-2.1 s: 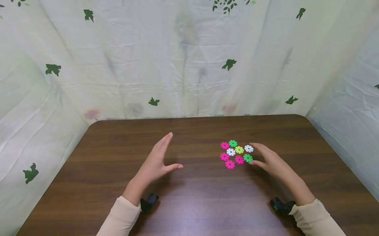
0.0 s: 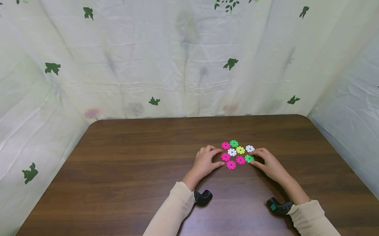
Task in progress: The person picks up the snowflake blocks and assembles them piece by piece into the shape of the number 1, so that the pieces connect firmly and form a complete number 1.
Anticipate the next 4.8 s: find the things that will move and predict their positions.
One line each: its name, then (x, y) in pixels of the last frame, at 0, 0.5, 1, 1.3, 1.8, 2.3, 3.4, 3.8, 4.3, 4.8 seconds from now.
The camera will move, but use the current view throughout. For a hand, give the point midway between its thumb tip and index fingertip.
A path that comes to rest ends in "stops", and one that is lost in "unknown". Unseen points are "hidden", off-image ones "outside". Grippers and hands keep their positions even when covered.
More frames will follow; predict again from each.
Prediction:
pink snowflake block: (226, 157) (226, 158) (224, 155) (222, 151) (218, 147) (217, 147) (212, 147) stops
green snowflake block: (249, 159) (250, 158) (249, 158) (248, 155) (236, 146) (227, 145) (220, 144) stops
left hand: (218, 157) (220, 157) (218, 155) (217, 151) (211, 148) (211, 148) (206, 147) stops
right hand: (244, 158) (245, 158) (245, 157) (244, 155) (232, 148) (224, 146) (217, 146) (216, 146) stops

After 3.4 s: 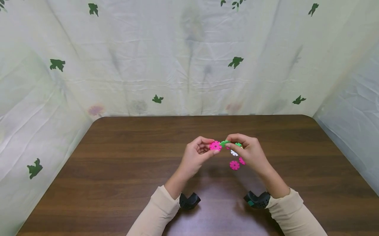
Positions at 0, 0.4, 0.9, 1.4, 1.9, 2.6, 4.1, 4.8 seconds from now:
pink snowflake block: (216, 146) (215, 147) (215, 147) (213, 148) (210, 150) stops
green snowflake block: (224, 144) (224, 144) (223, 145) (221, 144) (218, 147) stops
pink snowflake block: (242, 161) (242, 161) (242, 161) (242, 161) (242, 161) (242, 161) (243, 160) (237, 149)
right hand: (221, 145) (220, 146) (218, 146) (217, 144) (215, 146) (234, 144) (236, 159) (231, 150)

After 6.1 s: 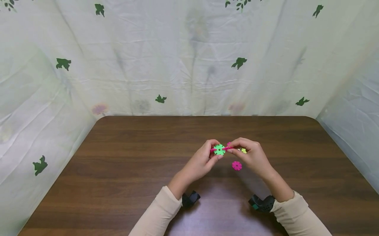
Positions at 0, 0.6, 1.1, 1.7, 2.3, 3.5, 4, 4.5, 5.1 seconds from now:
pink snowflake block: (213, 150) (211, 151) (209, 157) stops
green snowflake block: (220, 150) (219, 151) (215, 154) (212, 152) stops
pink snowflake block: (228, 148) (228, 148) (224, 152) stops
pink snowflake block: (237, 166) (237, 166) (237, 166) (237, 166) (237, 166) (237, 152) (234, 147) (229, 148) (228, 150)
right hand: (222, 150) (223, 148) (219, 151) (231, 154) (231, 163) (231, 150) (227, 149) (224, 150) (223, 151)

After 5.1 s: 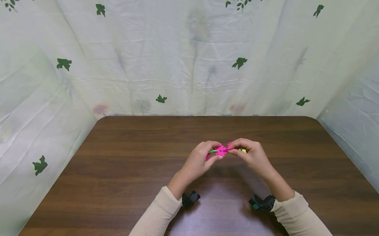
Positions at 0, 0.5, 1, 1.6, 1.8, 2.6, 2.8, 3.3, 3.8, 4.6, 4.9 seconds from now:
green snowflake block: (213, 151) (213, 151) (212, 154) (210, 158) (208, 158) stops
pink snowflake block: (221, 151) (221, 150) (220, 152) (214, 155) (212, 154) (211, 152) stops
pink snowflake block: (229, 149) (229, 148) (227, 150) (222, 153) (220, 152) (219, 150) stops
white snowflake block: (257, 150) (257, 150) (257, 150) (257, 150) (257, 150) (257, 150) (257, 150) (257, 150) (255, 150) (237, 143) (230, 145)
right hand: (224, 151) (226, 148) (224, 149) (220, 151) (225, 146) (249, 142) (249, 144) (251, 148) (248, 148) (232, 143) (226, 145)

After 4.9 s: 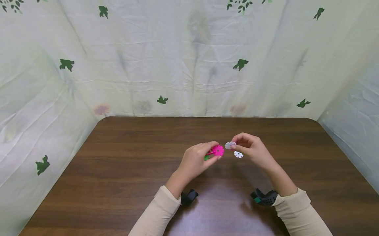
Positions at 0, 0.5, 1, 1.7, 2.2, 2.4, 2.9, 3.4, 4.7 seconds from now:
pink snowflake block: (218, 151) (218, 152) (218, 153) (217, 152) (214, 154) (213, 155) (211, 152) stops
white snowflake block: (230, 146) (227, 148) (226, 149) (225, 149) (222, 151) (221, 152) (218, 150) stops
right hand: (226, 146) (223, 149) (221, 150) (223, 149) (219, 149) (217, 150) (227, 142) (239, 141) (240, 151)

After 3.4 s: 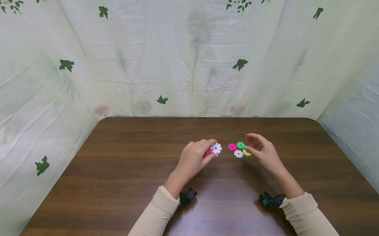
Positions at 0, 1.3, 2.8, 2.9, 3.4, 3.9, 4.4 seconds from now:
yellow snowflake block: (247, 153) (246, 152) (227, 148) (227, 148) (226, 148) (224, 150) (220, 152)
right hand: (239, 141) (240, 151) (222, 149) (222, 149) (221, 149) (220, 149) (217, 150)

